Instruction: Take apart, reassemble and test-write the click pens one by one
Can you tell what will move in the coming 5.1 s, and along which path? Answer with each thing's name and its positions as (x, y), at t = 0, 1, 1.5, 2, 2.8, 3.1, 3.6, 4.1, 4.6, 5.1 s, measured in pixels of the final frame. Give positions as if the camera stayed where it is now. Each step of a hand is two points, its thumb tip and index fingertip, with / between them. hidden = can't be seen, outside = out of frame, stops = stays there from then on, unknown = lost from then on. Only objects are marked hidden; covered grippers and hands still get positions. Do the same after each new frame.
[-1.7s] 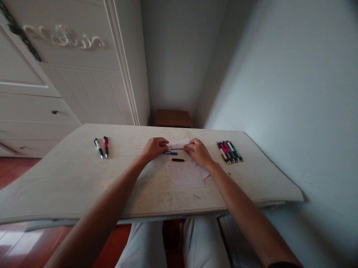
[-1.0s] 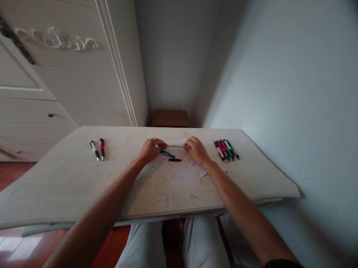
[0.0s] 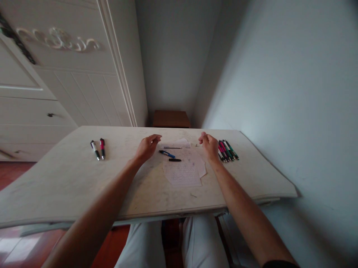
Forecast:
left hand: (159, 138)/(162, 138) (169, 154)/(172, 154) (167, 154)/(169, 155) (165, 148)/(166, 147) (167, 145)/(168, 147) (167, 143)/(169, 144) (174, 144)/(174, 145) (170, 139)/(171, 140) (166, 140)/(165, 140) (169, 141)/(168, 140)
right hand: (203, 132)/(199, 141) (202, 135)/(203, 146) (203, 136)/(202, 144) (186, 145)/(188, 150) (180, 149)/(176, 143) (180, 149)/(176, 143) (179, 151)/(178, 150) (178, 150)/(177, 151) (181, 151)/(179, 151) (182, 147)/(179, 147)

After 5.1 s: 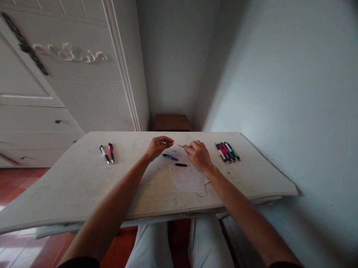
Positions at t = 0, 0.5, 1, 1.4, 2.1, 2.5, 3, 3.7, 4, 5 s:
blue pen barrel: (171, 157) (171, 157) (171, 157) (171, 157) (171, 157) (172, 158) (167, 139) (172, 144) (173, 145) (178, 151)
thin ink refill: (182, 146) (182, 146) (182, 147) (182, 148) (183, 148) (187, 146) (191, 143) (189, 145) (188, 146) (186, 152)
left hand: (174, 144)/(173, 143) (175, 144)/(174, 144) (175, 145)/(174, 145) (176, 147)/(175, 146) (177, 148)/(176, 146) (174, 156)/(175, 147) (171, 142)/(170, 144) (174, 147)/(171, 145) (175, 149)/(172, 147) (179, 152)/(177, 151)
right hand: (186, 149)/(183, 149) (186, 150)/(183, 150) (187, 150)/(184, 150) (186, 151)/(182, 150) (186, 150)/(185, 151) (190, 147)/(188, 148) (193, 145)/(191, 145) (193, 146)/(191, 146) (193, 147)/(191, 147) (186, 152)/(185, 151)

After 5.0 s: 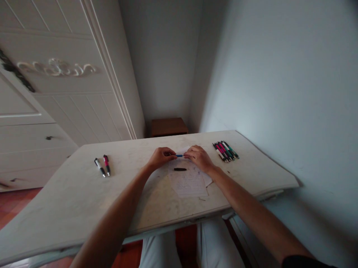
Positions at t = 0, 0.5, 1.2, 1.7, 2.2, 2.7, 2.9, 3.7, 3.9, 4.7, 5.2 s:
blue pen barrel: (176, 156) (176, 155) (178, 156) (177, 153) (172, 147) (174, 149) (172, 149) (173, 151) (173, 151) stops
thin ink refill: (185, 156) (185, 155) (186, 155) (186, 151) (181, 141) (185, 145) (184, 146) (185, 149) (185, 150) stops
left hand: (177, 157)/(175, 156) (177, 157)/(176, 156) (178, 157)/(178, 158) (177, 154)/(176, 154) (174, 147)/(174, 149) (175, 150)/(174, 150) (173, 150)/(173, 150) (174, 151)/(174, 151) (174, 152)/(174, 151) stops
right hand: (185, 156)/(183, 155) (184, 155)/(183, 154) (183, 157)/(182, 155) (191, 147)/(190, 140) (193, 155)/(192, 155) (196, 145)/(194, 145) (196, 146)/(193, 146) (194, 149)/(190, 149) (192, 150)/(189, 150) (188, 154)/(186, 154) (189, 153)/(187, 148)

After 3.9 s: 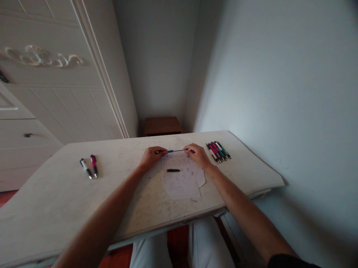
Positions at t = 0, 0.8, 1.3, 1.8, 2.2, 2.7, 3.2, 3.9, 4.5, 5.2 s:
thin ink refill: (178, 150) (178, 155) (178, 153) (179, 151) (179, 148) (175, 142) (175, 143) (176, 146) (176, 146) hidden
black pen grip section: (173, 170) (173, 170) (173, 170) (173, 170) (173, 170) (172, 170) (190, 141) (188, 143) (188, 143) (180, 150)
right hand: (185, 151)/(183, 151) (181, 155)/(179, 155) (182, 154)/(180, 149) (188, 147)/(188, 140) (189, 147)/(188, 149) (174, 173)/(174, 170) (190, 143)/(191, 142) (191, 143)/(190, 141) (191, 143)/(189, 141) (182, 150)/(182, 147)

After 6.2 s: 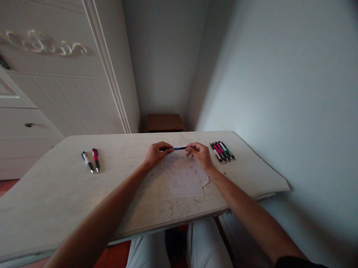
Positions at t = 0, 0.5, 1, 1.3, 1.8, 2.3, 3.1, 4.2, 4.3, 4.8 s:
left hand: (174, 150)/(172, 149) (174, 151)/(172, 149) (172, 145)/(170, 144) (173, 147)/(171, 151) (171, 143)/(170, 145) (174, 147)/(171, 140) (171, 144)/(170, 151) (170, 143)/(170, 150) (171, 145)/(171, 148) (171, 144)/(170, 151)

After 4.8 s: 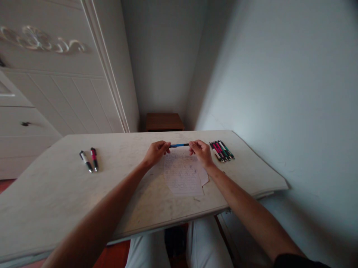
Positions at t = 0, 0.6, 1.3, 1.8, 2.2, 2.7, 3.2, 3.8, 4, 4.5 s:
blue pen barrel: (175, 146) (174, 145) (174, 145) (171, 142) (168, 142) stops
left hand: (170, 143)/(170, 150) (169, 141)/(169, 150) (169, 145)/(171, 145) (165, 143)/(165, 141) stops
right hand: (190, 142)/(191, 147) (191, 142)/(191, 148) (189, 143)/(191, 152) (203, 135)/(198, 139) (195, 147)/(192, 147) (190, 146)/(189, 145) stops

